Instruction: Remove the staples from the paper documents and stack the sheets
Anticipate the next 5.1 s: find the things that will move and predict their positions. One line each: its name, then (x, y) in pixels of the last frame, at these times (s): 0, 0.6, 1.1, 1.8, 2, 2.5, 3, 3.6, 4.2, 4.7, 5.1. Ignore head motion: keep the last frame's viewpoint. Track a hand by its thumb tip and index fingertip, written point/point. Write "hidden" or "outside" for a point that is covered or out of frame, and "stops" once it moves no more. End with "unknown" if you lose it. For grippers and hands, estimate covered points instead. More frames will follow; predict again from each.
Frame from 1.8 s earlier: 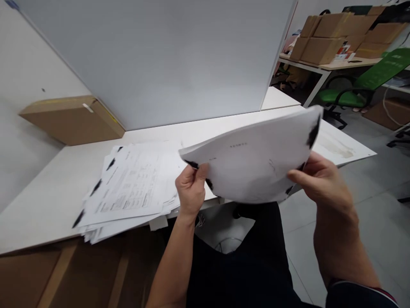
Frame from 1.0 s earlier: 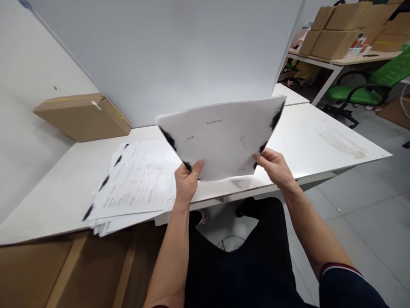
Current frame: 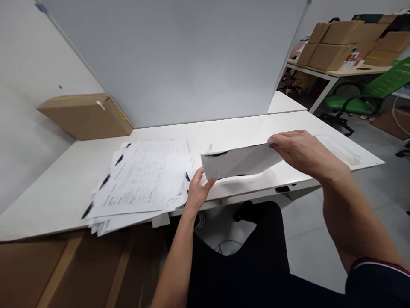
black-edged document with title page: (242, 161) (232, 159) (254, 183) (246, 206) (245, 204) (245, 202) (245, 202) (245, 198) (269, 173) (294, 151) (287, 151)
left hand: (215, 178)/(209, 166) (211, 176)/(213, 173) (205, 175)/(203, 169) (212, 177)/(204, 169) (212, 177)/(205, 168) (212, 174)/(207, 162) (212, 174)/(209, 163) (208, 174)/(205, 163) (208, 174)/(207, 164) (210, 176)/(211, 172) (209, 191)/(211, 184)
right hand: (272, 144)/(271, 152) (264, 149)/(264, 153) (275, 172)/(284, 179) (267, 200)/(262, 199) (266, 199)/(261, 199) (264, 197)/(259, 197) (264, 197)/(259, 196) (265, 199)/(265, 203) (288, 177)/(295, 184) (306, 150)/(315, 152) (287, 148)/(292, 140)

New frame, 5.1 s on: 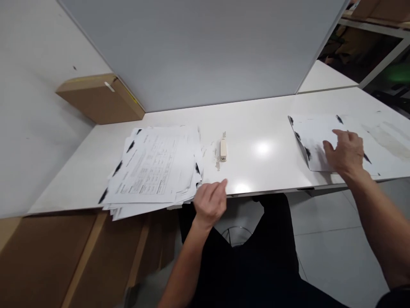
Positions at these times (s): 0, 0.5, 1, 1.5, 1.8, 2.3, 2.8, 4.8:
black-edged document with printed tables: (149, 165) (150, 164) (195, 173) (257, 203) (262, 215) (260, 217) (260, 217) (286, 153)
left hand: (220, 188)/(223, 180) (172, 197)/(168, 189) (211, 222)/(214, 215) (215, 214)/(214, 218) (227, 199)/(229, 204) (226, 200)/(228, 204) (227, 200)/(228, 207) (216, 168)/(217, 168)
right hand: (324, 141)/(334, 130) (267, 171)/(263, 165) (245, 181)/(228, 180) (283, 202)/(281, 206) (290, 210)/(279, 208) (289, 206)/(282, 210) (285, 204)/(278, 205) unknown

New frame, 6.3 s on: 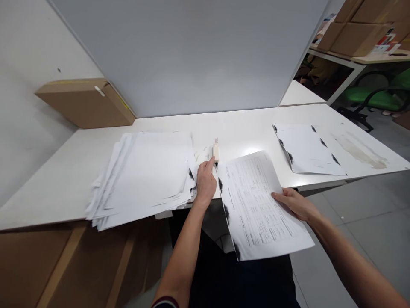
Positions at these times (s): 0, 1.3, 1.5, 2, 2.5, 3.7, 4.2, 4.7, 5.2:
black-edged document with printed tables: (259, 205) (320, 144) (313, 144) (311, 150) (347, 162) stops
blank white paper set: (154, 171) (154, 171) (154, 171) (154, 171) (150, 171) (252, 201) (269, 138) (254, 142) (255, 146)
left hand: (210, 171)/(215, 158) (212, 173)/(216, 159) (213, 173)/(217, 159) (198, 191)/(196, 182) (175, 188)/(178, 188) (226, 184)/(213, 173) (218, 154)/(217, 149) (218, 154)/(216, 146) (218, 158)/(218, 152)
right hand: (271, 193)/(271, 202) (337, 139)/(343, 146) (325, 140)/(337, 144) (316, 140)/(328, 131) (255, 182)/(253, 175) (271, 211)/(267, 209) (282, 176)/(277, 170) (262, 164)/(259, 158) (274, 175)/(270, 174)

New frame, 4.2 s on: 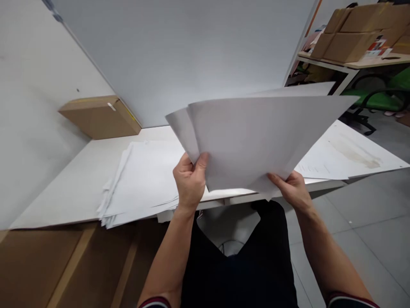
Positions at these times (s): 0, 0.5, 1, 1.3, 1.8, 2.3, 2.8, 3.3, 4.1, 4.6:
blank white paper set: (253, 141) (243, 145) (243, 149) (253, 204) (253, 212) (252, 207) (294, 170) (304, 154) stops
blank white paper set: (149, 178) (149, 178) (149, 178) (149, 178) (149, 178) (149, 178) (149, 178) (149, 178) (202, 196) (233, 170)
left hand: (207, 156)/(207, 152) (209, 156)/(208, 149) (209, 159)/(210, 155) (219, 180)/(216, 172) (209, 172)/(211, 162) (208, 174)/(214, 163) (211, 177)/(213, 164) (174, 201)/(170, 193) (226, 230)/(229, 226) (193, 180)/(181, 168)
right hand: (269, 175)/(266, 170) (253, 165)/(250, 160) (263, 175)/(261, 174) (269, 203)/(267, 205) (268, 208)/(264, 205) (265, 204)/(263, 204) (302, 184)/(304, 185) (322, 149)/(330, 146) (224, 186)/(216, 197) (254, 184)/(246, 179)

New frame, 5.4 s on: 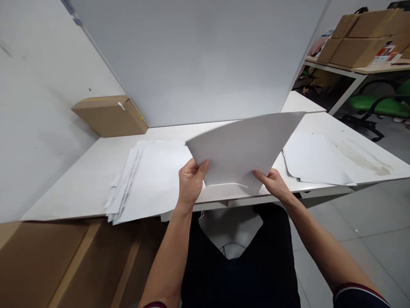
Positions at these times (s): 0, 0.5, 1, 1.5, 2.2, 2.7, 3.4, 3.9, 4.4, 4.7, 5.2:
blank white paper set: (242, 151) (239, 147) (249, 221) (254, 214) (256, 206) (255, 202) (306, 152) stops
blank white paper set: (157, 178) (157, 178) (157, 178) (157, 178) (157, 178) (157, 178) (157, 178) (164, 181) (196, 189) (224, 188) (244, 190)
left hand: (209, 161)/(209, 155) (204, 160)/(204, 154) (218, 190)/(212, 176) (220, 186)/(219, 178) (219, 178)/(216, 167) (220, 177)/(217, 164) (192, 201)/(185, 193) (187, 195)/(192, 190) (225, 223)/(227, 219) (191, 221)/(192, 218) (182, 210)/(174, 201)
right hand: (256, 171)/(250, 169) (258, 170)/(254, 173) (267, 214)/(262, 217) (272, 211)/(266, 212) (271, 205)/(269, 210) (274, 202)/(270, 202) (330, 155)/(347, 152) (237, 193)/(235, 192) (219, 189)/(217, 194) (239, 194)/(237, 195) (260, 198)/(257, 199)

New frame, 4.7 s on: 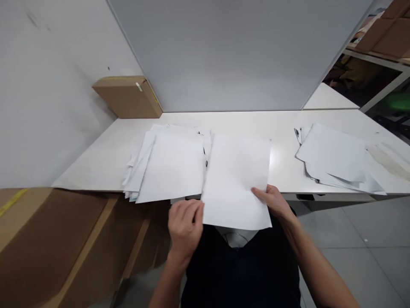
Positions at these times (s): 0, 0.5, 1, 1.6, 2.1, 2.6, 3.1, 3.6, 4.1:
blank white paper set: (237, 181) (258, 185) (255, 190) (254, 191) (253, 192) (253, 193) (250, 195) (243, 193) (257, 194)
blank white paper sheet: (173, 166) (173, 166) (173, 166) (177, 163) (176, 163) (177, 163) (188, 165) (248, 189) (264, 196)
left hand: (204, 209)/(205, 206) (194, 197)/(187, 188) (197, 187)/(198, 181) (193, 182)/(194, 191) (189, 185)/(193, 193) (196, 186)/(194, 192) (203, 189)/(203, 192) (266, 240)/(261, 240) (227, 189)/(213, 173)
right hand: (252, 189)/(249, 189) (274, 195)/(270, 196) (271, 197)/(269, 199) (270, 199)/(267, 202) (270, 199)/(267, 201) (270, 199)/(266, 201) (268, 199)/(263, 200) (270, 193)/(260, 199) (277, 207)/(272, 202)

